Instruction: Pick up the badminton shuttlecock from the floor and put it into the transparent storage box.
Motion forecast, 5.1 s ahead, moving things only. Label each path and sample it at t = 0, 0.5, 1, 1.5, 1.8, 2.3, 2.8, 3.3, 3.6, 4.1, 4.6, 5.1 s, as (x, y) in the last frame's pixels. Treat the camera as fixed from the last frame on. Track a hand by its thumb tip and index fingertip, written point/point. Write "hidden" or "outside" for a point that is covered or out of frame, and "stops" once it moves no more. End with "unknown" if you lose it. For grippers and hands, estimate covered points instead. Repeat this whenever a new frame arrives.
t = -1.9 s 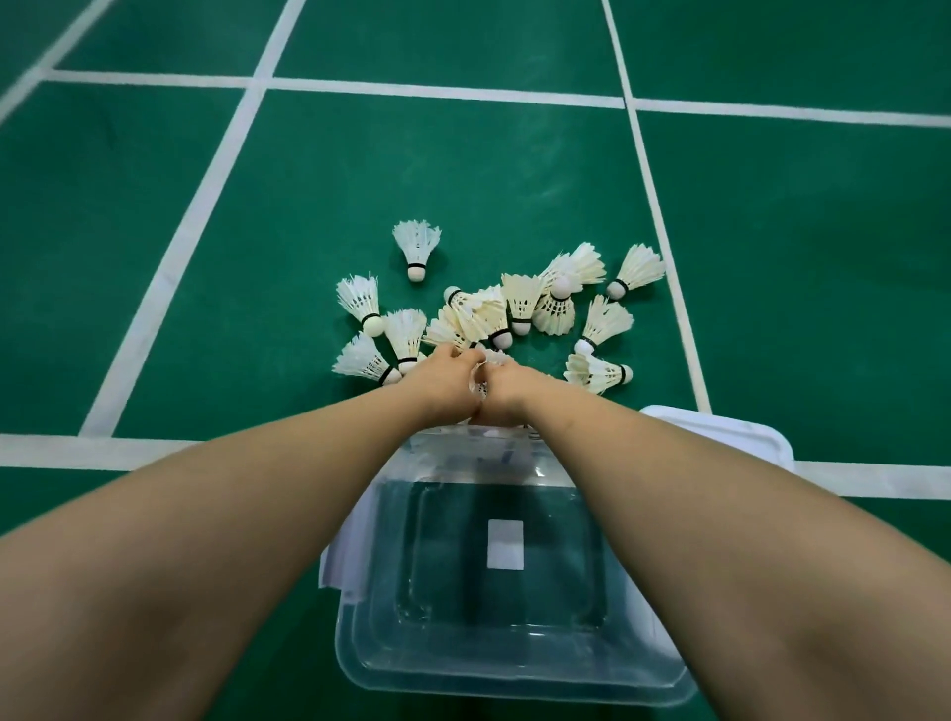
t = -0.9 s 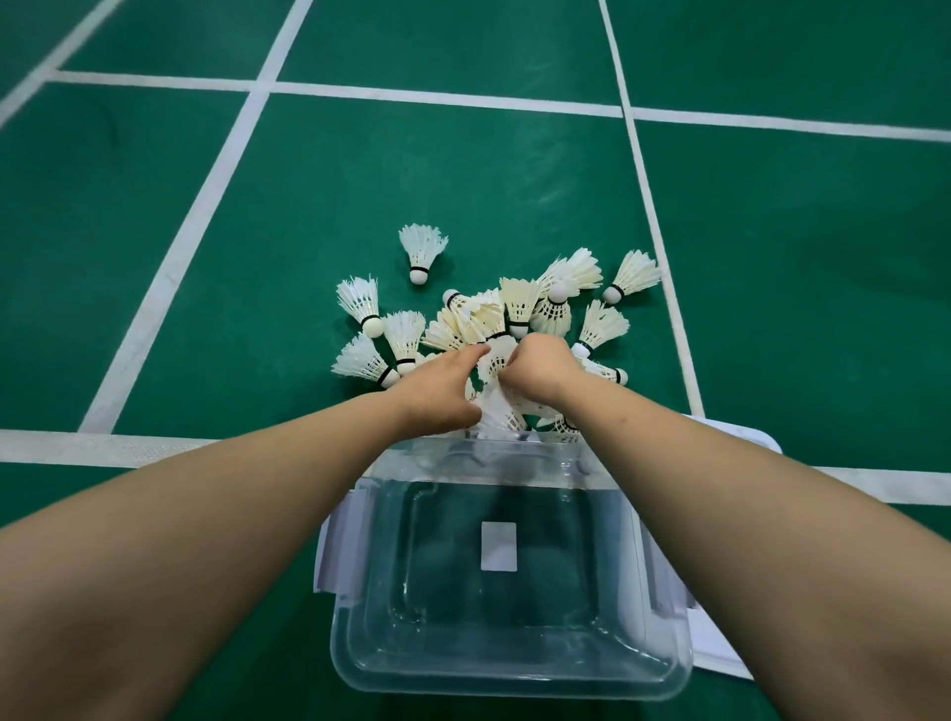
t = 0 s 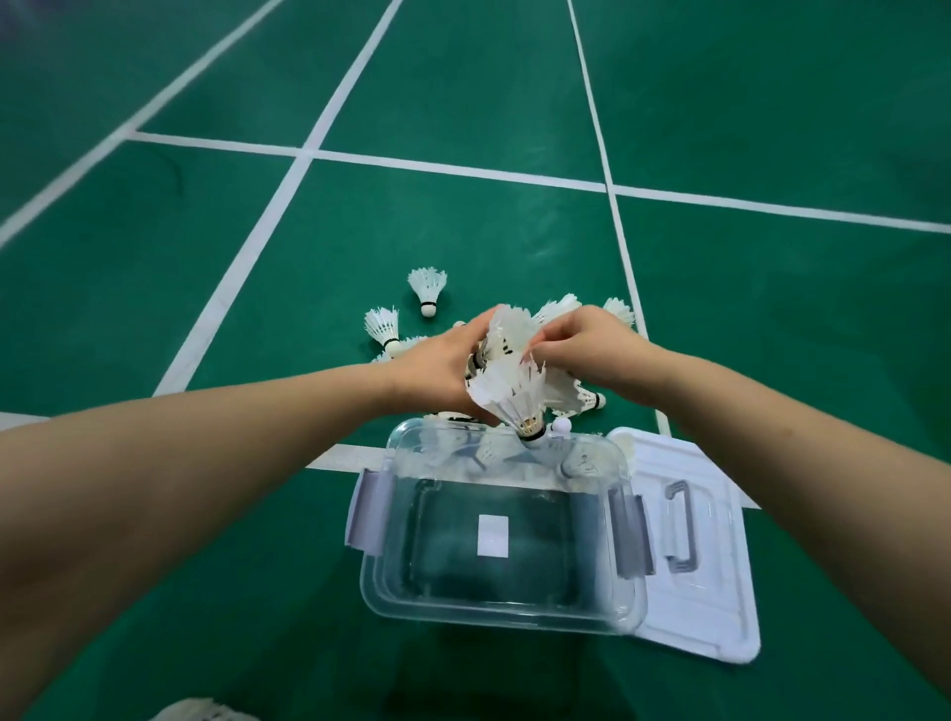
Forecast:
white feather shuttlecock: (502, 333) (507, 432) (511, 424) (492, 492) (484, 521) (472, 507) (437, 500) stops
white feather shuttlecock: (514, 395) (530, 514) (590, 510) (564, 489) (558, 491) (552, 497) (564, 474) (555, 476) (547, 489) (497, 507) (471, 501) (471, 501)
white feather shuttlecock: (562, 391) (581, 509) (639, 514) (607, 504) (604, 510) (595, 517) (610, 508) (627, 448) (624, 446) (617, 460) (611, 465) (640, 484)
left hand: (513, 414)/(524, 311) (493, 469)/(513, 412) (513, 459)/(507, 397) (458, 492)/(488, 467) (461, 504)/(480, 488) (454, 507)/(481, 463) (602, 531)/(578, 446) (573, 502)/(555, 451) (555, 521)/(546, 457) (491, 517)/(510, 472) (513, 540)/(530, 453) (622, 508)/(643, 467)
right hand: (527, 356)/(519, 367) (532, 469)/(529, 481) (612, 469)/(611, 477) (590, 462)/(588, 468) (582, 467)/(582, 470) (576, 473)/(576, 477) (585, 465)/(589, 470) (648, 449)/(655, 422) (626, 446)/(642, 416) (620, 460)/(631, 429) (612, 465)/(625, 433) (607, 478)/(623, 431)

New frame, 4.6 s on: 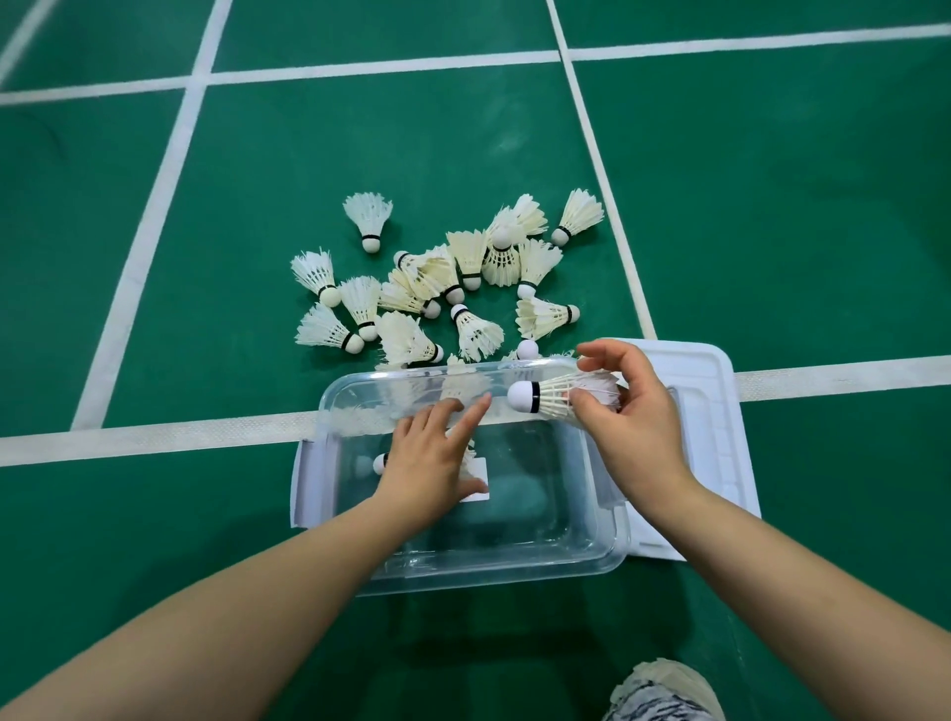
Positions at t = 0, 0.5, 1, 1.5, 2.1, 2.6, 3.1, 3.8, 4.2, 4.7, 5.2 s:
white feather shuttlecock: (565, 394) (596, 412) (549, 398) (532, 427) (476, 452) (466, 445) (454, 436) stops
white feather shuttlecock: (475, 332) (475, 332) (475, 332) (475, 332) (475, 332) (475, 332) (475, 332) (475, 332) (486, 335) (502, 341) (524, 349)
cream feather shuttlecock: (407, 340) (407, 340) (407, 340) (407, 340) (407, 340) (407, 340) hidden hidden hidden (399, 273) (452, 259)
white feather shuttlecock: hidden hidden hidden hidden hidden hidden hidden hidden hidden (446, 288) (499, 303)
left hand: (486, 484)/(490, 389) (583, 441)/(606, 387) (553, 424)/(543, 349) (543, 443)/(533, 393) (486, 450)/(486, 411) (503, 432)/(497, 396) (445, 276)/(451, 268) (381, 333)/(375, 302) (378, 333)/(374, 305) (376, 330)/(374, 301) (434, 353)/(412, 292)
right hand: (571, 391)/(576, 352) (559, 410)/(569, 352) (610, 374)/(622, 342) (619, 379)/(621, 353) (604, 384)/(607, 364) (592, 384)/(591, 366) (520, 279)/(504, 270) (396, 359)/(384, 327) (408, 342)/(405, 347) (434, 300)/(423, 298) (497, 296)/(510, 289)

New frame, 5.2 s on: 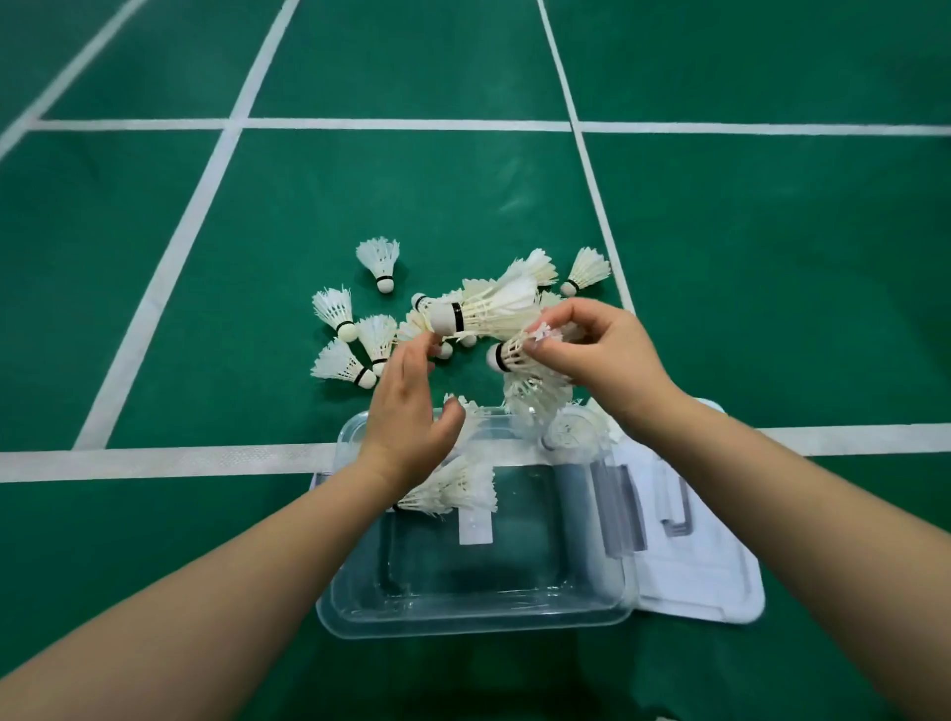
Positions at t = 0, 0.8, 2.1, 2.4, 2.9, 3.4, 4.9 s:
white feather shuttlecock: (535, 394) (526, 460) (543, 469) (519, 481) (526, 493) hidden (492, 486)
cream feather shuttlecock: (484, 311) (516, 359) (523, 365) (526, 368) (515, 366) (514, 367) (540, 381)
white feather shuttlecock: (523, 352) (553, 406) (550, 404) (554, 407) (544, 405) (543, 406) (607, 435)
left hand: (456, 394)/(437, 335) (508, 464)/(512, 418) (537, 477)/(529, 431) (500, 485)/(513, 434) (521, 500)/(557, 466) (516, 489)/(523, 473) (552, 394)/(547, 335)
right hand: (521, 345)/(535, 340) (560, 389)/(577, 384) (555, 394)/(567, 389) (557, 398)/(569, 391) (547, 396)/(558, 389) (546, 397)/(555, 392) (601, 438)/(611, 431)

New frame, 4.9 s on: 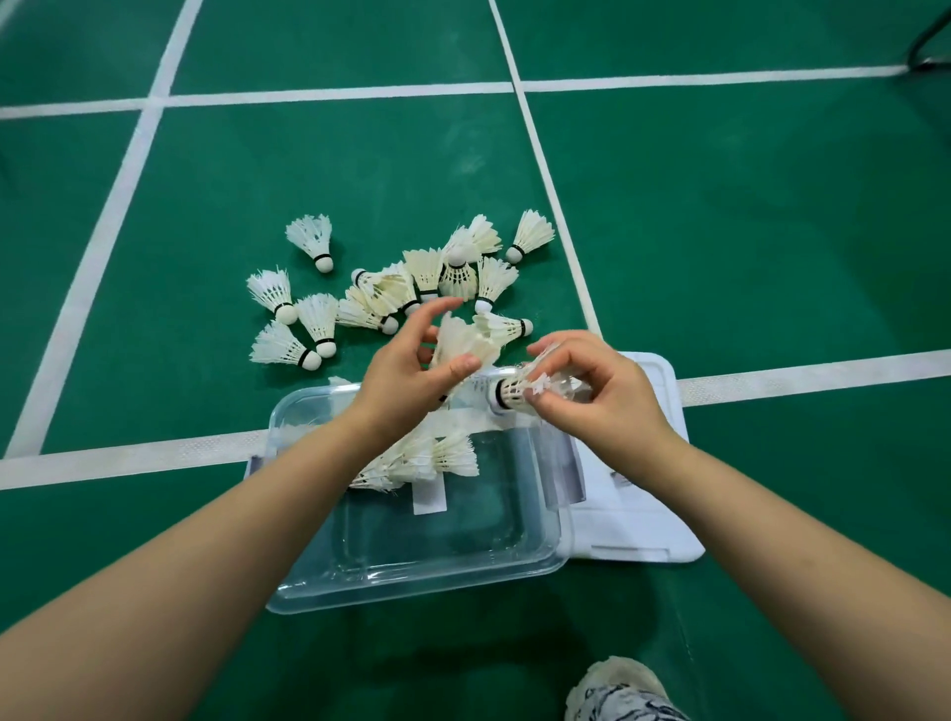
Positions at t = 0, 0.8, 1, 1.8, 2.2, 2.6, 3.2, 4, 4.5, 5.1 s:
cream feather shuttlecock: (465, 343) (496, 434) (493, 433) (487, 450) stops
white feather shuttlecock: (529, 391) (534, 343) (525, 345) (521, 352) (507, 360) (444, 380) (398, 526) (378, 537) (369, 531) (369, 531)
cream feather shuttlecock: (505, 329) (505, 329) (505, 329) (505, 329) (505, 329) (505, 329) (505, 329) (505, 329) (505, 329) (478, 324)
left hand: (481, 356)/(470, 297) (495, 460)/(491, 403) (485, 458)/(484, 402) (475, 457)/(501, 397) (466, 411)/(449, 361) (479, 412)/(473, 336) (393, 544)/(415, 481) (391, 525)/(423, 476) (430, 420)/(450, 397) (433, 427)/(455, 406)
right hand: (525, 394)/(532, 386) (537, 343)/(549, 333) (528, 343)/(542, 335) (525, 352)/(538, 341) (509, 353)/(517, 343) (441, 381)/(461, 296) (474, 332)/(489, 300) (492, 313)/(498, 287) (480, 379)/(473, 320) (468, 376)/(462, 348)

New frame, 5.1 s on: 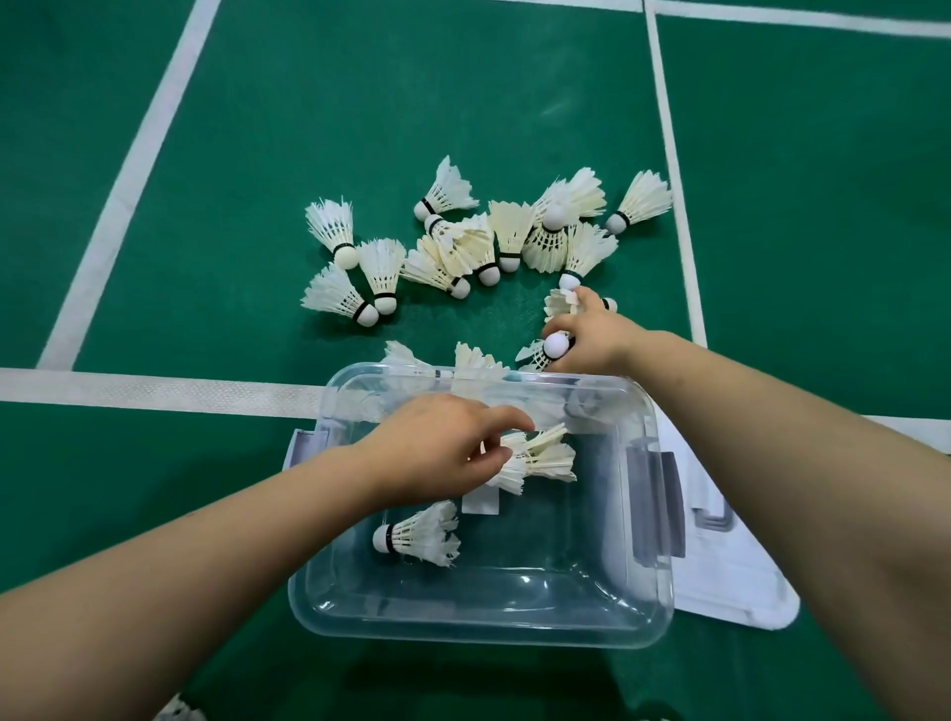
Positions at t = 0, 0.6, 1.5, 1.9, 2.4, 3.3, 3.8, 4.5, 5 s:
cream feather shuttlecock: (566, 306) (550, 294) (587, 430) (533, 430) (493, 531) (452, 523) stops
white feather shuttlecock: (548, 351) (537, 337) (642, 453) (645, 417) (608, 422) (585, 400) (573, 390) (541, 460) (558, 521)
left hand: (515, 438)/(542, 414) (510, 431)/(538, 411) (546, 458)/(561, 337) (540, 480)/(529, 399) (482, 533)/(530, 469) (617, 465)/(576, 347) (632, 432)/(570, 273) (559, 495)/(560, 382) (561, 553)/(582, 471)
right hand: (545, 367)/(540, 330) (529, 341)/(543, 326) (628, 437)/(575, 414) (670, 390)/(633, 397) (623, 403)/(598, 414) (591, 403)/(572, 410) (570, 423)/(553, 387) (608, 406)/(608, 367) (615, 400)/(610, 379)

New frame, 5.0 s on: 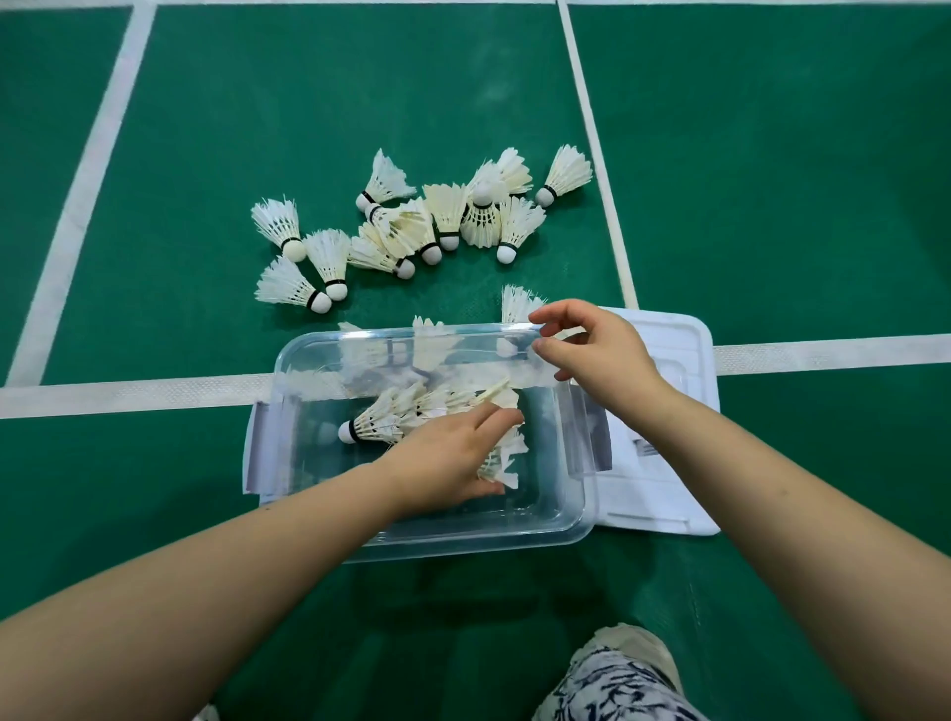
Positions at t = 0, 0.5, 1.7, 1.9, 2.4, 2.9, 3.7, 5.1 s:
white feather shuttlecock: (501, 453) (453, 485) (445, 474) stops
white feather shuttlecock: (517, 314) (517, 314) (505, 303) (511, 303) (510, 247) (517, 355) (502, 471) (487, 484)
cream feather shuttlecock: hidden hidden hidden hidden (549, 305) (567, 422) (551, 348) (527, 384)
left hand: (508, 483)/(521, 410) (442, 483)/(465, 458) (473, 356)/(459, 295) (471, 349)/(457, 288) (487, 340)/(470, 270) (535, 389)/(540, 307) (480, 472)/(513, 433) (566, 412)/(522, 279)
right hand: (534, 337)/(527, 318) (527, 332)/(518, 320) (514, 312)/(519, 298) (520, 305)/(531, 310) (525, 248)/(534, 252) (519, 374)/(525, 380) (556, 291)/(541, 293) (562, 287)/(562, 278)

